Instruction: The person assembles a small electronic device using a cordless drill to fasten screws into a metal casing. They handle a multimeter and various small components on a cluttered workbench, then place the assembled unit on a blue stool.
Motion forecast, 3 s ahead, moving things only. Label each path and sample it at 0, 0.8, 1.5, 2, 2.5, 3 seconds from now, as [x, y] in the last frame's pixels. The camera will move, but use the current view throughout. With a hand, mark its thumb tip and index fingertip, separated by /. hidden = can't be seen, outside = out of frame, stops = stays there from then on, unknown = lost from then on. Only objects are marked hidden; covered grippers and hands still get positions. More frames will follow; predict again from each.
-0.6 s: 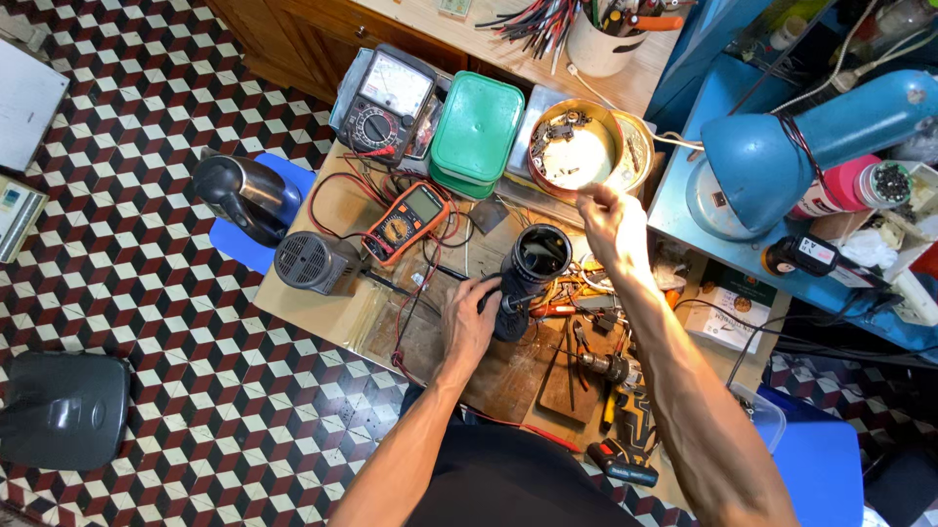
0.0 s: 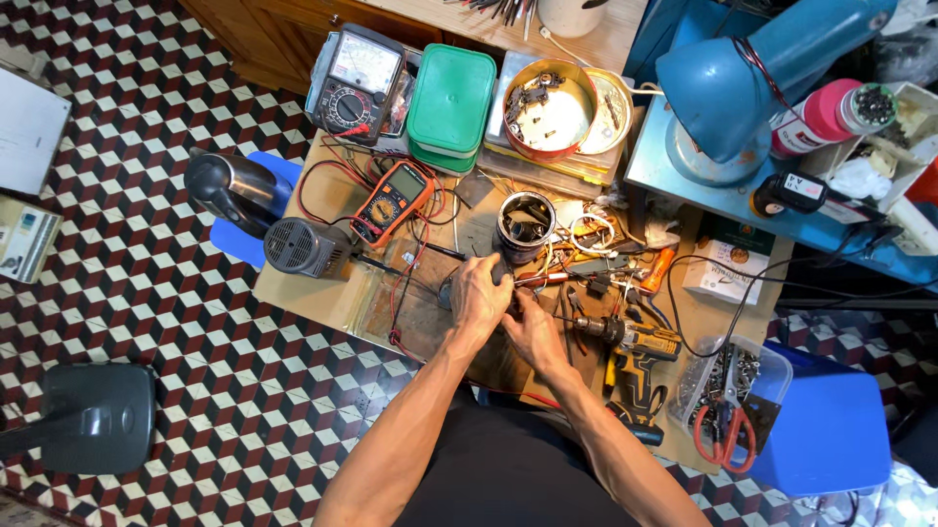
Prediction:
round black vented end cover: [503, 278] [514, 295] [596, 304] [543, 300] [468, 321] [390, 300]
motor rotor with metal shaft: [457, 293] [475, 304] [461, 318] [446, 322] [423, 326] hidden
left hand: [508, 274]/[496, 254] [505, 335]/[496, 271] [474, 352]/[484, 293] [480, 373]/[482, 318] [336, 273]/[275, 213] [197, 227]/[257, 238]
right hand: [505, 318]/[517, 290] [527, 329]/[524, 310] [610, 332]/[596, 329] [570, 337]/[557, 332] [478, 355]/[473, 349] [397, 351]/[405, 331]

